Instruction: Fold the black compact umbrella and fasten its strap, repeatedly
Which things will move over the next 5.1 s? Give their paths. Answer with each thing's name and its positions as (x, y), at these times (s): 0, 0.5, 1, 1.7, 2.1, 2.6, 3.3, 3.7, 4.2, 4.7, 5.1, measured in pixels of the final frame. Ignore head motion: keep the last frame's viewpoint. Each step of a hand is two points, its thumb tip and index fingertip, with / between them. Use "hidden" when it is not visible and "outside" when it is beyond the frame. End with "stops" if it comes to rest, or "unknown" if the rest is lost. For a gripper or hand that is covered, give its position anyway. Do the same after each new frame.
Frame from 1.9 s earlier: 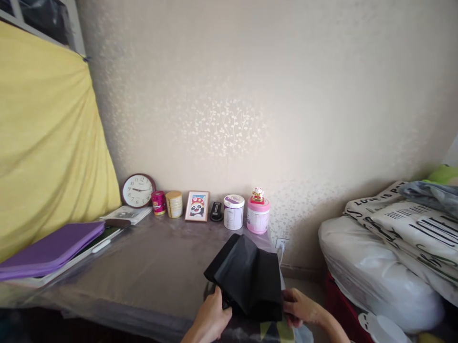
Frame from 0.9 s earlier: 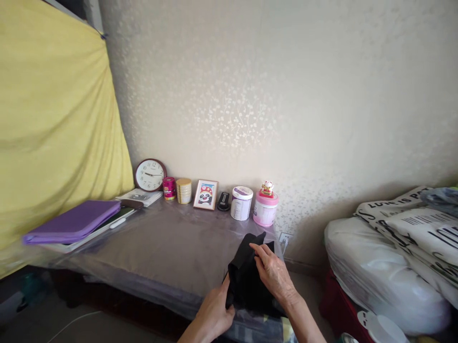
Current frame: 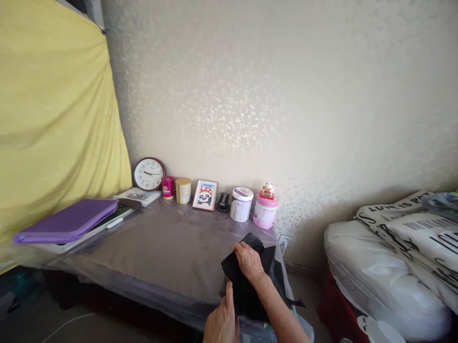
left hand: (230, 323)/(229, 282) (230, 327)/(235, 281) (231, 327)/(236, 285) (233, 325)/(232, 280) (233, 321)/(230, 278) (230, 318)/(228, 278) (228, 319)/(228, 281) (239, 305)/(242, 289) (234, 308)/(238, 281) (233, 315)/(239, 278) (231, 315)/(234, 277)
right hand: (237, 250)/(234, 252) (243, 263)/(238, 260) (241, 277)/(232, 270) (249, 240)/(246, 242) (286, 266)/(282, 265) (271, 266)/(270, 264) (237, 252)/(239, 248) (234, 249)/(231, 256) (235, 274)/(227, 274) (242, 244)/(236, 246) (261, 240)/(257, 240)

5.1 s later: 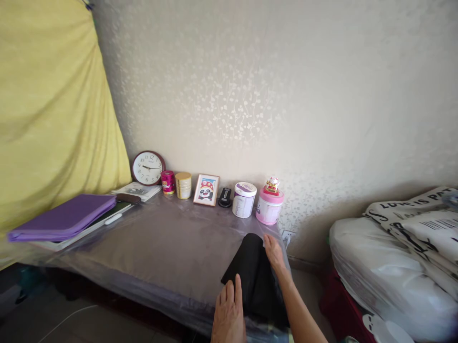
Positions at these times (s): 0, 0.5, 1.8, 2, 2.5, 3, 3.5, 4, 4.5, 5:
left hand: (234, 316)/(237, 277) (233, 309)/(235, 274) (236, 310)/(236, 281) (234, 307)/(234, 279) (239, 318)/(245, 280) (237, 316)/(242, 278) (236, 317)/(237, 275) (234, 314)/(236, 275) stops
right hand: (265, 237)/(261, 237) (283, 271)/(281, 271) (241, 247)/(241, 243) (240, 248)/(237, 247) (238, 260)/(231, 259) (242, 251)/(236, 249) (252, 233)/(249, 232) (278, 265)/(274, 266) (272, 260)/(270, 267) (272, 257)/(269, 260)

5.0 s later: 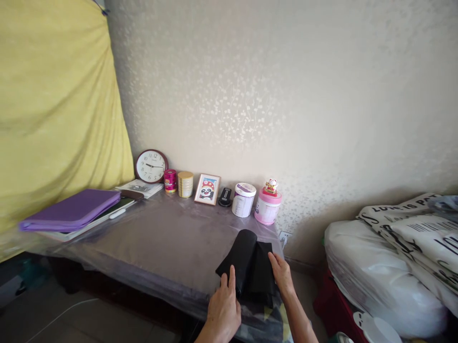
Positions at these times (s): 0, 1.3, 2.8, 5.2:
left hand: (230, 302)/(233, 266) (229, 301)/(229, 274) (225, 291)/(235, 269) (237, 288)/(231, 259)
right hand: (269, 253)/(266, 257) (238, 244)/(236, 239) (239, 236)/(233, 238) unknown

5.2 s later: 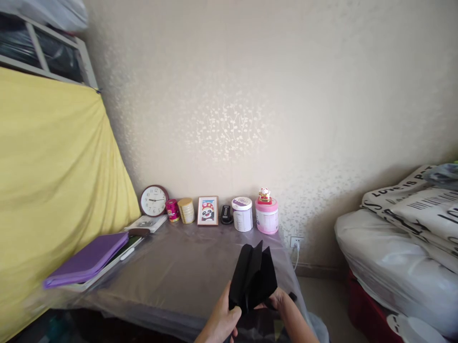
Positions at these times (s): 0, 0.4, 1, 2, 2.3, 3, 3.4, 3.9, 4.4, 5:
black compact umbrella: (251, 276) (255, 280) (259, 281) (255, 287) (253, 285) (251, 282) (253, 287) (256, 283) (255, 283) (251, 283)

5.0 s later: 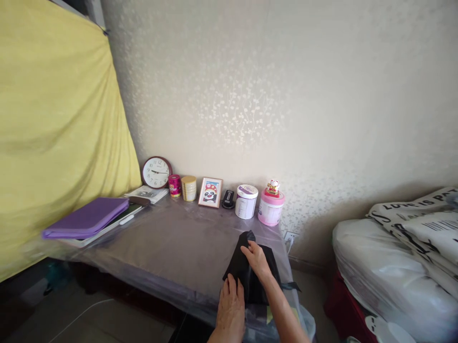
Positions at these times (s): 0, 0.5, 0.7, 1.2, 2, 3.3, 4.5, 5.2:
left hand: (236, 308)/(239, 280) (238, 307)/(235, 279) (237, 302)/(236, 284) (240, 306)/(245, 272) (236, 308)/(238, 272) (231, 306)/(238, 272) (232, 305)/(239, 272) (235, 301)/(235, 273)
right hand: (243, 247)/(244, 242) (236, 250)/(237, 245) (235, 248)/(235, 247) (234, 252)/(229, 255) (239, 241)/(234, 244) (265, 256)/(263, 258) (235, 248)/(233, 254) (237, 257)/(230, 258)

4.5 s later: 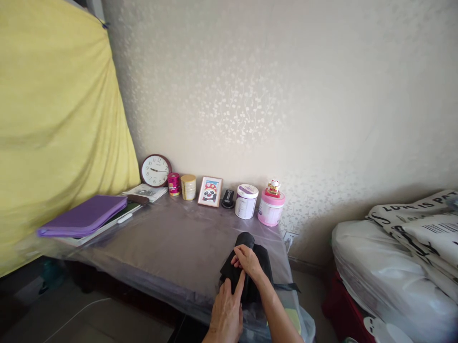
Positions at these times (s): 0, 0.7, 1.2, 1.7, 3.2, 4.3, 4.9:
left hand: (232, 306)/(239, 273) (235, 302)/(235, 273) (234, 306)/(233, 275) (232, 305)/(233, 275) (233, 302)/(231, 274) (230, 305)/(236, 270) (233, 302)/(230, 274)
right hand: (235, 248)/(233, 254) (236, 258)/(230, 259) (240, 236)/(236, 239) (270, 244)/(265, 246) (243, 242)/(245, 238) (236, 246)/(233, 246) (236, 264)/(230, 263)

